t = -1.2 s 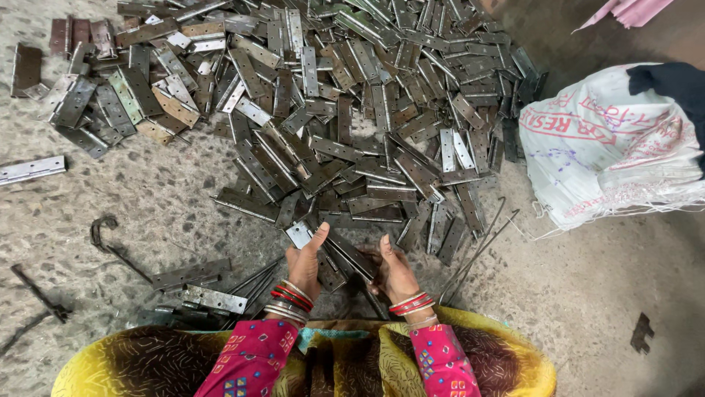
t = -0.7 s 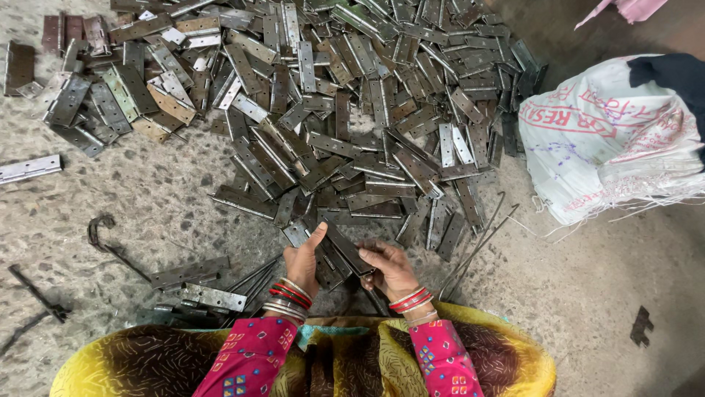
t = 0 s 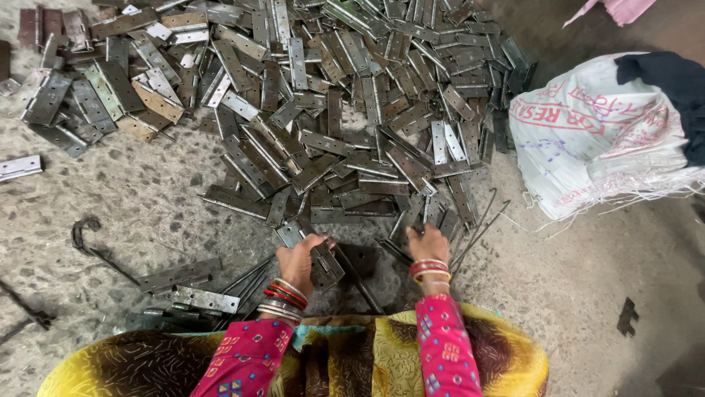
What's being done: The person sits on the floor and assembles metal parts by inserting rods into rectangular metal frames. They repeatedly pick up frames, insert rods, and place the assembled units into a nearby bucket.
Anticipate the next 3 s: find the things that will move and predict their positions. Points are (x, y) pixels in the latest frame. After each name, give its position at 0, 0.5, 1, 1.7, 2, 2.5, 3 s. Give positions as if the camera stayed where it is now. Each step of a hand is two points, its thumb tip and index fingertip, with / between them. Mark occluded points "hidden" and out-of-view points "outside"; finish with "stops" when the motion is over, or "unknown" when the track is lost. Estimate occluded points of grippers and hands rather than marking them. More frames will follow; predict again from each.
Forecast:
dark metal hinge: (409, 219) (430, 207) (362, 242) (349, 248) (354, 248) hidden hidden
left hand: (320, 236)/(321, 236) (319, 234)/(321, 232) (328, 228)/(321, 228) (325, 231)/(315, 224) (323, 229)/(314, 223) (330, 229)/(328, 229) (314, 217)/(331, 219)
right hand: (408, 231)/(424, 232) (420, 211)/(430, 213) (362, 260)/(374, 247) (363, 247)/(357, 253) (375, 239)/(364, 242) (352, 249)/(355, 236) (419, 224)/(440, 223)

